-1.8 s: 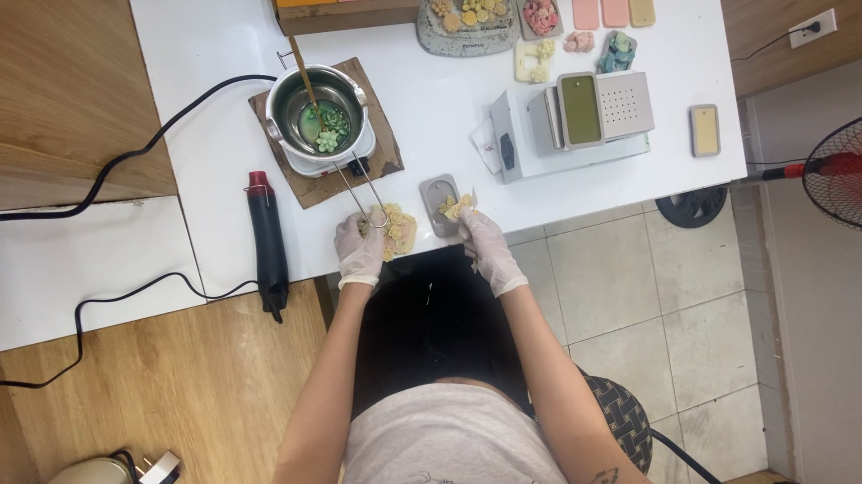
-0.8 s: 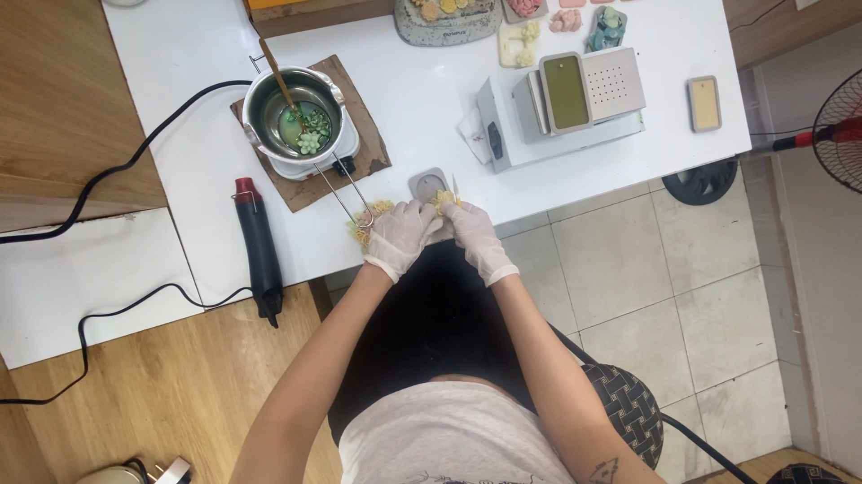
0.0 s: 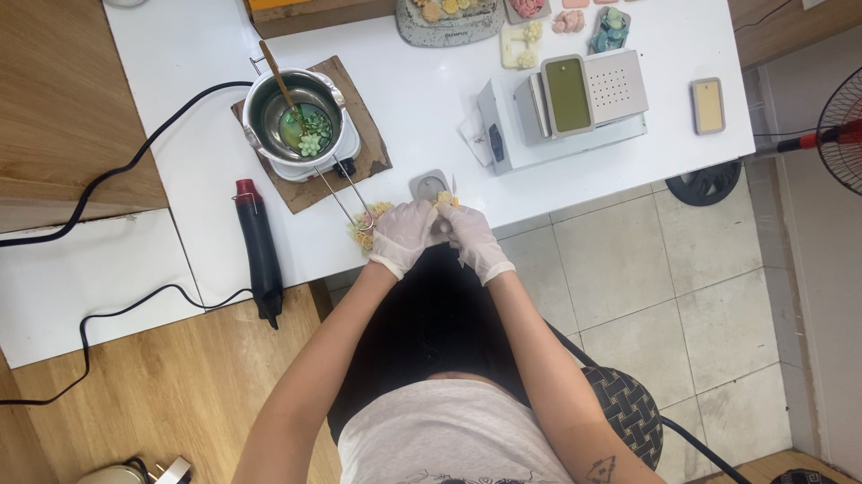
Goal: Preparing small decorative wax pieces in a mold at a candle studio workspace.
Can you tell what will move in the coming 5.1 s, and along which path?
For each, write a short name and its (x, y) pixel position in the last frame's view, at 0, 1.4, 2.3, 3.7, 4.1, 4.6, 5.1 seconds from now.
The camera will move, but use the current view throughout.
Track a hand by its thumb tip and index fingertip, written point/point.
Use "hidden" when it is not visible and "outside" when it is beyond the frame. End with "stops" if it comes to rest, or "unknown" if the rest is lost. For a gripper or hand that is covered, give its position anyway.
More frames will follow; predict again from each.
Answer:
yellow-handled craft knife: (455, 195) (467, 187) (468, 189) (464, 199) (461, 205) (461, 218) (463, 213)
left hand: (435, 214)/(425, 216) (430, 217)/(418, 221) (432, 205)/(439, 218) (431, 230)/(437, 246) (306, 160)/(309, 175) (291, 122)/(261, 112) (294, 215)/(281, 197)
right hand: (441, 205)/(442, 220) (455, 193)/(448, 209) (455, 189)/(448, 201) (449, 198)/(446, 204) (444, 218)/(453, 215) stops

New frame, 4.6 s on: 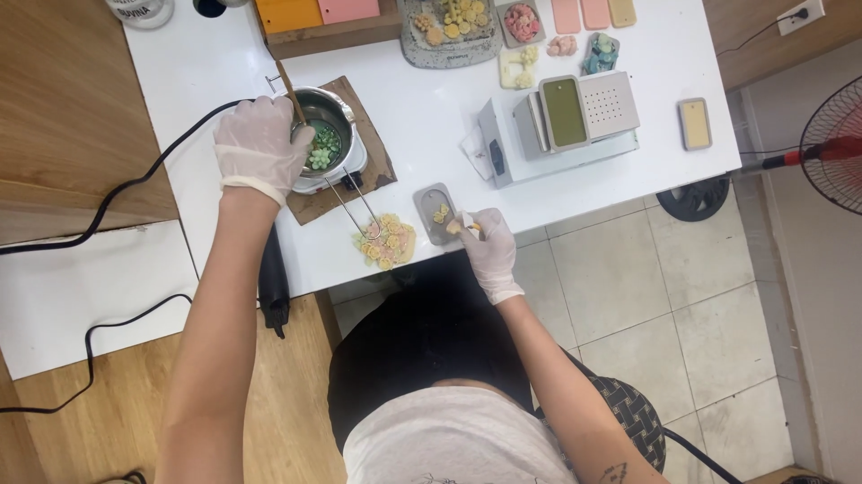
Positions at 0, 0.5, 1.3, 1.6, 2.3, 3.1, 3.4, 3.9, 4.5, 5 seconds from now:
yellow and pink floral wax piece: (385, 241) (385, 241) (401, 237) (407, 236) (413, 234) (425, 222) (427, 225) (436, 222) (444, 212) (432, 213)
yellow-handled craft knife: (471, 225) (472, 220) (468, 217) (446, 226) (439, 207) (456, 241) (463, 255) (479, 223) (491, 218) (476, 233)
steel melting pot with wire handle: (315, 132) (315, 132) (315, 132) (315, 132) (315, 132) (315, 132) (324, 126) (327, 124) (325, 110) (325, 110)
wooden stirring stick: (292, 97) (316, 77) stops
left hand: (312, 132)/(284, 122) (315, 218)/(303, 202) (418, 264)/(368, 205) (419, 252)/(376, 205) (433, 265)/(392, 212) (374, 209)/(401, 197) (381, 212)/(413, 197) (362, 206)/(385, 190) (349, 246)/(387, 235) (387, 200)/(430, 186)
right hand: (458, 225)/(464, 215) (453, 229)/(462, 222) (457, 224)/(464, 216) (439, 239)/(444, 222) (433, 207)/(431, 222) (461, 219)/(454, 233) (461, 230)/(449, 235) (472, 226)/(468, 242) (480, 220)/(469, 230) (466, 235)/(458, 232)

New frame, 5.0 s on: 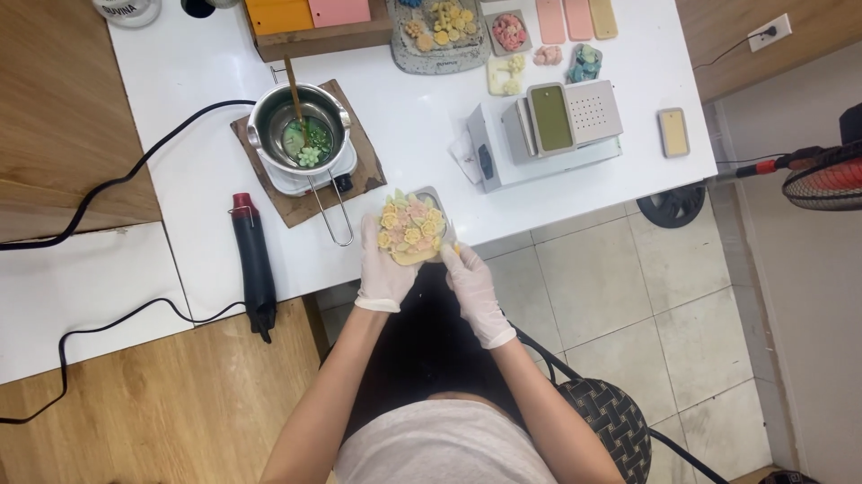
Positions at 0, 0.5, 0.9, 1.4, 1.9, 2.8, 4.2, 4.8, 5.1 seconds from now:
yellow and pink floral wax piece: (411, 229) (411, 227) (410, 227) (405, 228) (401, 230) (399, 229) (387, 242) (392, 245) (395, 245)
yellow-handled craft knife: (455, 246) (449, 249) (430, 246) (426, 244) (424, 244) (423, 241) (453, 213) (430, 245) (433, 245)
left hand: (365, 216)/(408, 202) (363, 207)/(413, 199) (392, 203)/(409, 200) (407, 219)/(386, 216) (404, 219)/(381, 216) (400, 221)/(380, 217) (385, 236)/(386, 223) (397, 239)/(393, 223) (402, 241)/(395, 225)
right hand: (445, 248)/(437, 246) (456, 238)/(447, 245) (431, 253)/(438, 248) (425, 246)/(438, 254) (423, 245)/(435, 256) (422, 244)/(431, 246) (444, 223)/(452, 217) (434, 248)/(441, 250) (436, 248)/(443, 246)

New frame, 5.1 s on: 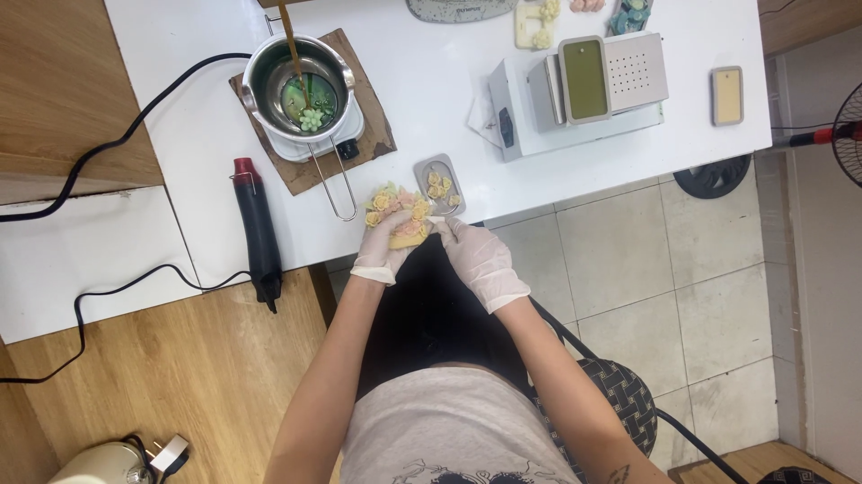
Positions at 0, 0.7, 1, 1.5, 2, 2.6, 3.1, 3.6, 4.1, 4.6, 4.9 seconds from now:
yellow and pink floral wax piece: (399, 216) (403, 219) (400, 217) (404, 217) (404, 214) (405, 214) (402, 206) (405, 204) (406, 200) stops
yellow-handled craft knife: (438, 221) (438, 225) (436, 225) (438, 227) (437, 223) (439, 217) (455, 210) (459, 200) stops
left hand: (407, 213)/(402, 194) (410, 213)/(411, 199) (406, 213)/(408, 198) (412, 214)/(414, 199) (411, 211)/(408, 191) (416, 212)/(405, 191) (411, 203)/(405, 183) (413, 201)/(409, 180) (413, 197)/(411, 176) (418, 198)/(417, 179) (418, 199)/(417, 180)
right hand: (440, 225)/(450, 222) (442, 230)/(453, 228) (438, 234)/(449, 228) (438, 234)/(443, 236) (440, 222)/(438, 247) (435, 216)/(434, 238) (445, 213)/(444, 230) (439, 204)/(446, 196) (438, 207)/(440, 204) (438, 209)/(441, 208) (438, 212)/(441, 213)

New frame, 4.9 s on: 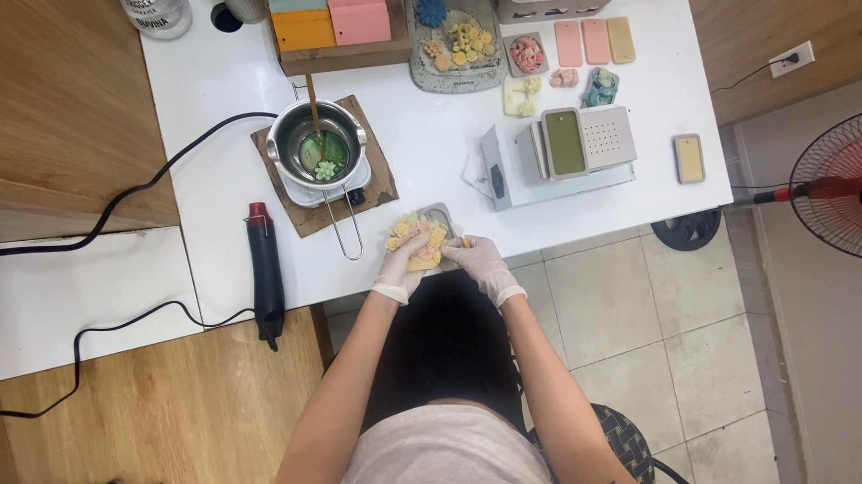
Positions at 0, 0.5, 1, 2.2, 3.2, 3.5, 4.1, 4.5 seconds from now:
yellow and pink floral wax piece: (418, 241) (417, 244) (419, 247) (419, 249) (422, 259) (429, 259) stops
yellow-handled craft knife: (463, 239) (463, 239) (462, 238) (465, 232) (476, 222) (475, 225) (462, 228) (455, 234)
left hand: (423, 236)/(421, 221) (421, 239)/(422, 223) (423, 241)/(426, 226) (420, 247)/(431, 233) (425, 254)/(421, 236) (433, 254)/(426, 239) stops
right hand: (443, 247)/(445, 249) (441, 248)/(449, 251) (445, 250)/(453, 248) (457, 242)/(462, 243) (464, 236)/(456, 226) (462, 243)/(457, 238) (463, 238)/(464, 233) (455, 244)/(462, 241)

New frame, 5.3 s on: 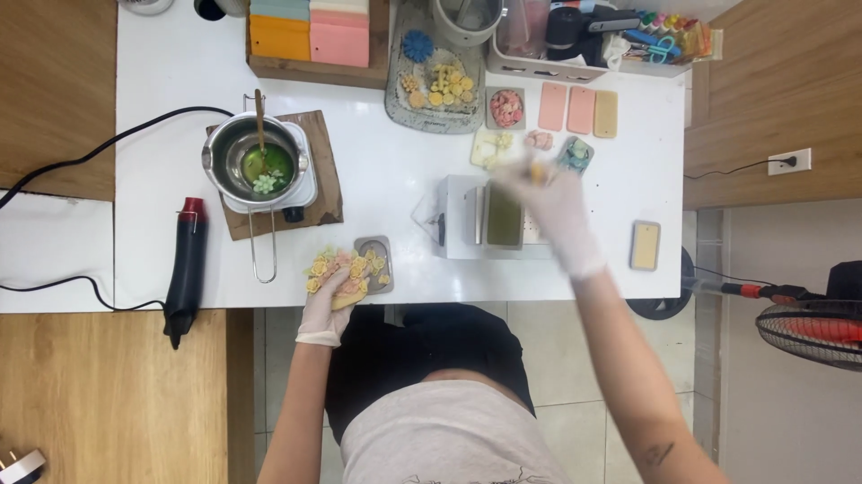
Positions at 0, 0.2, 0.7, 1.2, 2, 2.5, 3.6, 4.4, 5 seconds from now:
yellow and pink floral wax piece: (338, 277) (344, 276) (379, 278) (393, 264) (390, 266) (393, 254) (391, 250) (379, 261) (380, 262)
yellow-handled craft knife: (536, 171) (559, 102) (558, 75) hidden hidden hidden hidden hidden hidden
thin metal carving tool: hidden hidden hidden (563, 131) (431, 266) (409, 271) (427, 266) (409, 271) (404, 270)
left hand: (344, 270)/(339, 255) (347, 270)/(341, 255) (385, 274)/(374, 256) (366, 251)/(384, 239) (358, 249)/(389, 238) (361, 230)/(379, 223) (371, 232)/(368, 223) (360, 246)/(370, 242) (362, 248)/(369, 242)
right hand: (497, 179)/(500, 180) (529, 114)/(532, 112) (536, 82)/(543, 89) (573, 121)/(545, 142) (429, 264)/(432, 261) (407, 277)/(418, 276) (434, 275)/(442, 277) (413, 273)/(422, 280) (409, 279)/(413, 280)

